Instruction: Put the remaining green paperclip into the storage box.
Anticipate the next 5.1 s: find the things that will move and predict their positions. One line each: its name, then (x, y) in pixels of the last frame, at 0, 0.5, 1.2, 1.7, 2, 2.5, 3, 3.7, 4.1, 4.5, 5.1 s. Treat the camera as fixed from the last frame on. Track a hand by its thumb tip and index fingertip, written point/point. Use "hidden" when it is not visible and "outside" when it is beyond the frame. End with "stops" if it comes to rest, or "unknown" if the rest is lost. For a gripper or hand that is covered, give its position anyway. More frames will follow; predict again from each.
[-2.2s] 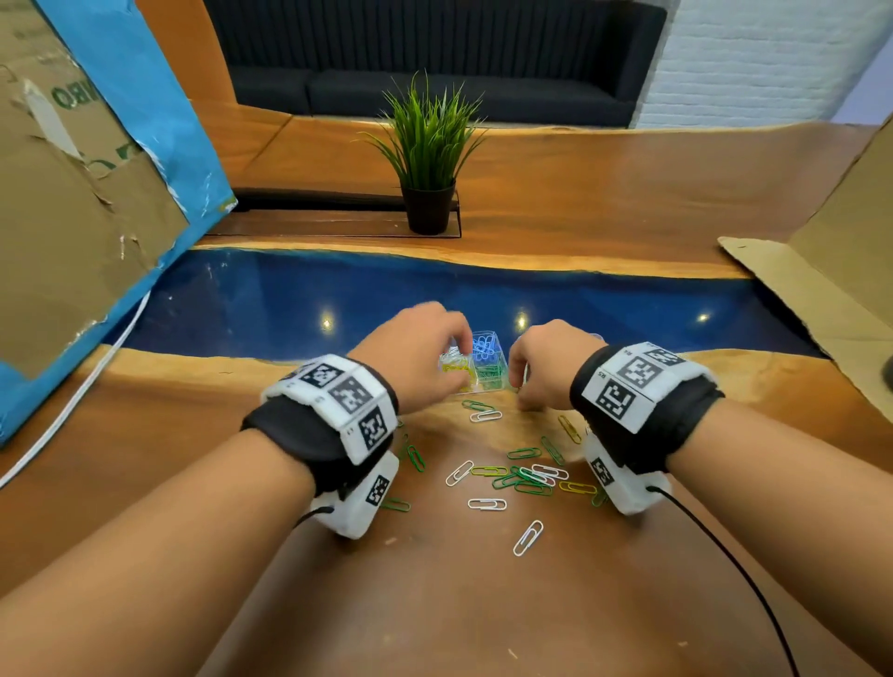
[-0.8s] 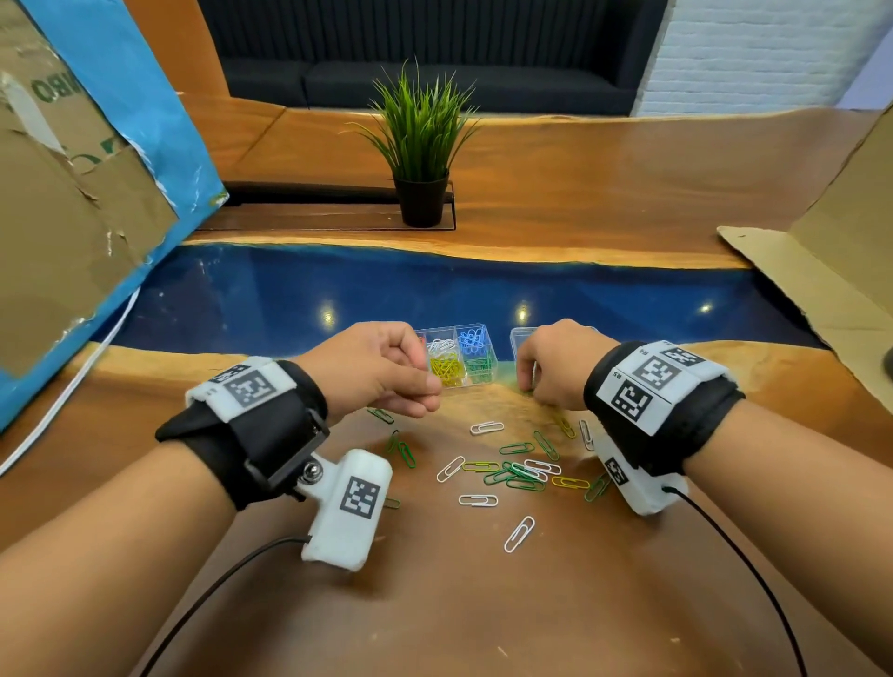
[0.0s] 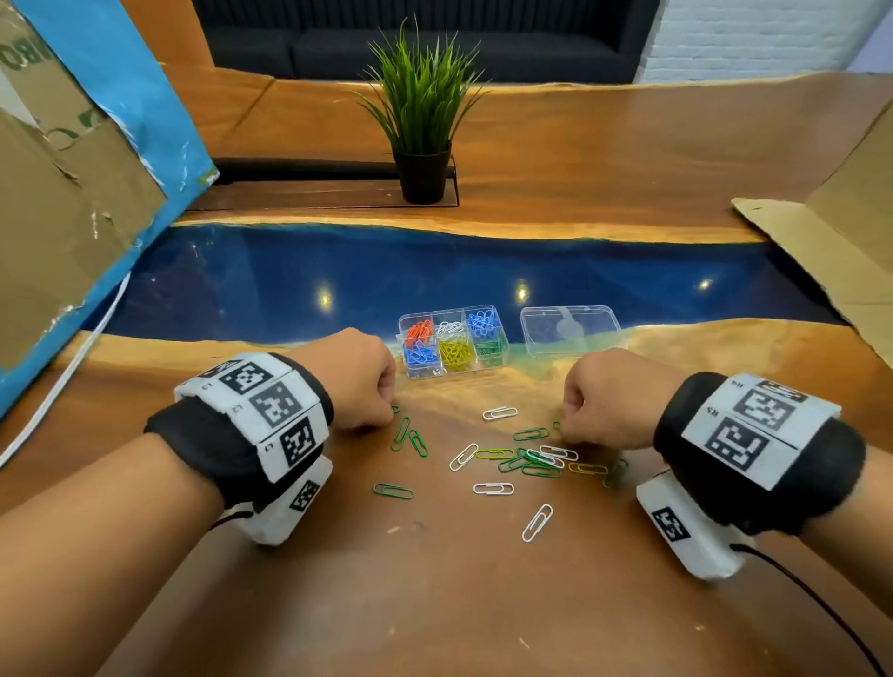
green paperclip: (395, 409) (384, 401) (369, 390) (370, 403) (371, 412) hidden hidden hidden hidden hidden hidden
green paperclip: (557, 426) (572, 403) hidden hidden hidden hidden hidden hidden hidden hidden hidden
left hand: (387, 402)/(385, 408) (371, 408)/(373, 395) (358, 392)/(350, 395) (346, 383)/(346, 381) (358, 390)/(383, 385) (405, 422)/(371, 419) (388, 429)/(379, 421) (380, 421)/(386, 411) (398, 402)/(395, 411) (454, 321)/(477, 325) (515, 272)/(522, 299)
right hand: (552, 423)/(570, 420) (542, 392)/(552, 400) (522, 431)/(523, 428) (502, 421)/(519, 418) (471, 393)/(445, 396) (408, 413)/(418, 413) (435, 430)/(434, 431) (415, 447)/(436, 443) (460, 369)/(452, 370) (507, 302)/(495, 310) (511, 321)/(498, 324)

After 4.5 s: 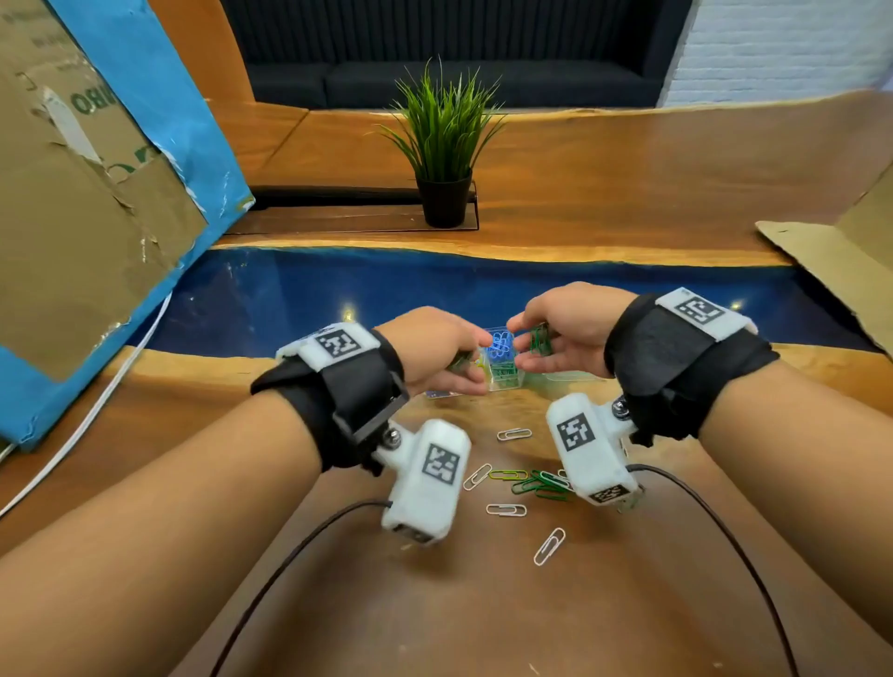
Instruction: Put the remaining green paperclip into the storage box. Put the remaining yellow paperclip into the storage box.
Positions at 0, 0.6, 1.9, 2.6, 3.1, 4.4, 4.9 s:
yellow paperclip: (508, 475) (508, 475) (508, 475) (474, 436) (451, 410) hidden hidden
yellow paperclip: (599, 493) (599, 493) (599, 493) (599, 493) (596, 494) (513, 345) hidden
left hand: (469, 343)/(492, 347) (529, 297)/(536, 322) (493, 440)/(489, 441) (511, 452)/(510, 452) (460, 388)/(482, 377) (467, 344)/(488, 319) (450, 344)/(467, 330)
right hand: (522, 325)/(509, 332) (526, 344)/(512, 346) (516, 439)/(512, 449) (586, 436)/(573, 438) (599, 502)/(607, 501) (481, 328)/(477, 331) (479, 331)/(476, 331)

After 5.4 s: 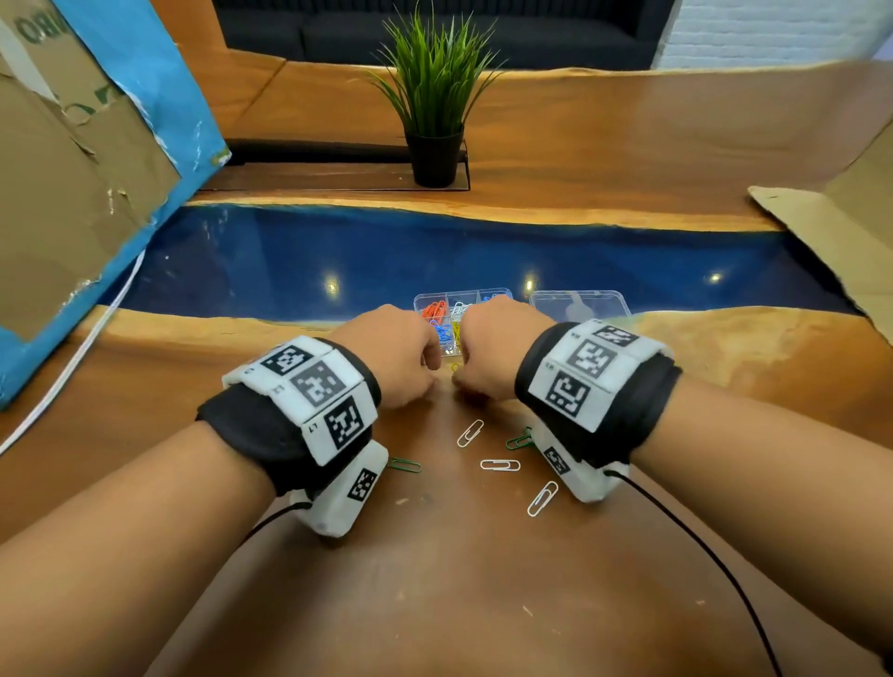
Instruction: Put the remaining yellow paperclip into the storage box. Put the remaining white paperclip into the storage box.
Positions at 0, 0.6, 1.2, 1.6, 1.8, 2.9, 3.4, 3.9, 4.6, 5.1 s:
white paperclip: (505, 393) (505, 393) (507, 401) (560, 379) hidden hidden hidden hidden hidden hidden
white paperclip: (500, 465) (500, 465) (500, 465) (500, 465) (500, 465) (516, 465) (499, 445) (479, 422) hidden hidden
white paperclip: (551, 436) (551, 436) (551, 436) (551, 436) (551, 436) (551, 436) (551, 436) (551, 436) (575, 397) (581, 356)
left hand: (438, 369)/(441, 361) (457, 383)/(440, 379) (468, 400)/(455, 394) (464, 417)/(450, 408) (465, 406)/(451, 402) (524, 451)/(519, 434) (514, 457)/(524, 451) (519, 407)/(524, 412) (564, 487)/(535, 465) (551, 453)/(552, 453)
right hand: (461, 363)/(484, 361) (470, 311)/(492, 319) (507, 402)/(490, 393) (550, 362)/(539, 378) (580, 366)/(581, 380) (570, 395)/(568, 403) (565, 403)/(586, 420) (547, 411)/(552, 412) (568, 383)/(574, 387) (595, 367)/(580, 351)

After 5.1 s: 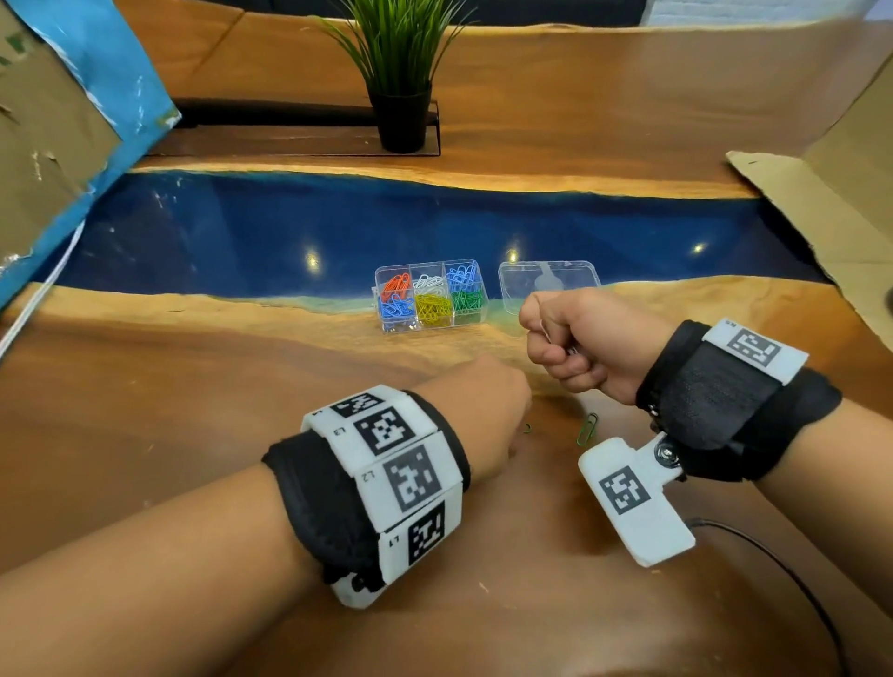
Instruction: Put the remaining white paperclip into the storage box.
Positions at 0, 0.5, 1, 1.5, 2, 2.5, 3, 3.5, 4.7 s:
white paperclip: hidden (491, 444) (443, 455) (443, 455) (443, 455) (443, 455) (532, 484) hidden hidden
white paperclip: (544, 329) (524, 353) (511, 358) hidden hidden hidden hidden hidden hidden
left hand: (513, 429)/(516, 428) (487, 423)/(510, 421) (488, 417)/(496, 424) (446, 369)/(445, 371) (465, 426)/(451, 420) (452, 382)/(445, 397) (528, 459)/(535, 461) (522, 421)/(501, 417) (442, 223)/(451, 237)
right hand: (559, 340)/(543, 324) (536, 355)/(508, 351) (518, 357)/(491, 363) (499, 357)/(477, 363) (496, 354)/(477, 360) (485, 288)/(480, 292) (496, 297)/(493, 291) (498, 273)/(480, 279) (433, 214)/(431, 244)

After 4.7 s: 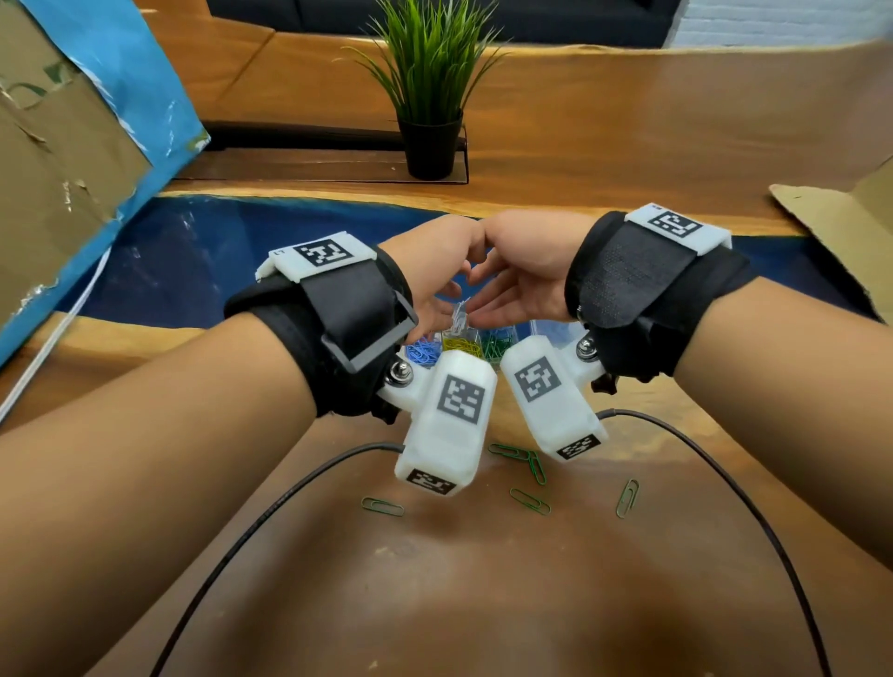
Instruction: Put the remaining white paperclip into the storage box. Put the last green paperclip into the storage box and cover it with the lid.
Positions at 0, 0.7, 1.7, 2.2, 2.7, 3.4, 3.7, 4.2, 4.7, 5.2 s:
green paperclip: (537, 469) (537, 469) (537, 469) (537, 469) (537, 471) (537, 475) (522, 460) (539, 452) hidden hidden
left hand: (476, 269)/(483, 281) (424, 318)/(443, 326) (426, 491)/(439, 486) (522, 469)/(522, 464) (541, 487)/(545, 491) (500, 405)/(484, 411) (471, 353)/(484, 340) (532, 268)/(512, 280) (518, 257)/(493, 274) (422, 378)/(401, 279)
right hand: (466, 257)/(462, 286) (442, 277)/(438, 301) (497, 395)/(489, 411) (603, 453)/(594, 451) (633, 517)/(637, 509) (533, 453)/(547, 463) (515, 466)/(537, 462) (538, 448)/(553, 445) (554, 360)/(560, 362) (504, 301)/(494, 306)

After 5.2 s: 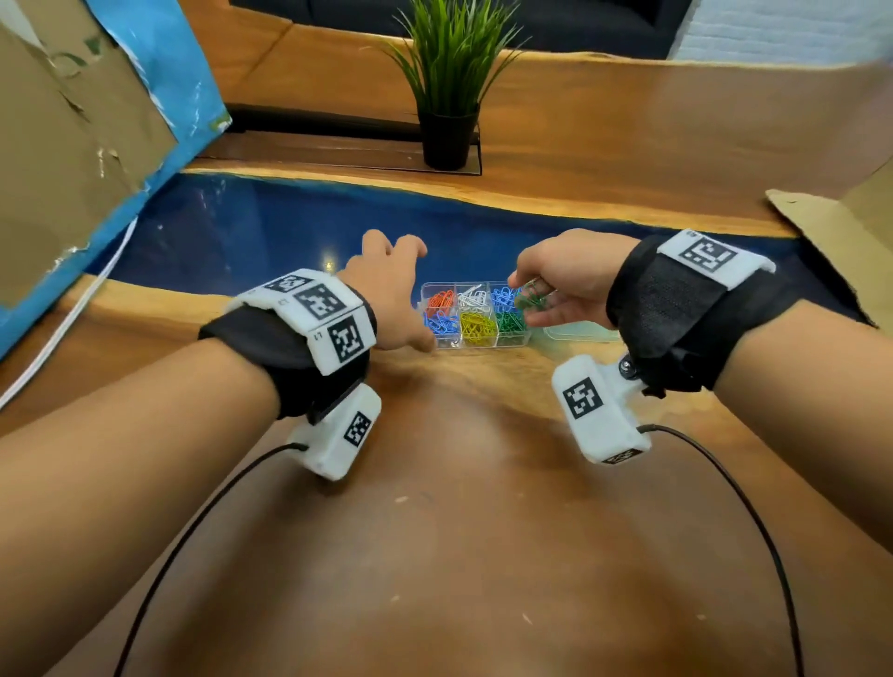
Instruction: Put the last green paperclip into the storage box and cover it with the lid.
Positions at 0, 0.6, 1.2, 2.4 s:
clear plastic lid: (575, 331) (579, 318) (583, 309) (459, 301)
left hand: (440, 348)/(422, 255) (441, 350)/(437, 277) (438, 347)/(429, 281) (437, 343)/(425, 283)
right hand: (520, 277)/(510, 283) (503, 305)/(506, 323) (612, 348)/(575, 283) (478, 337)/(466, 281)

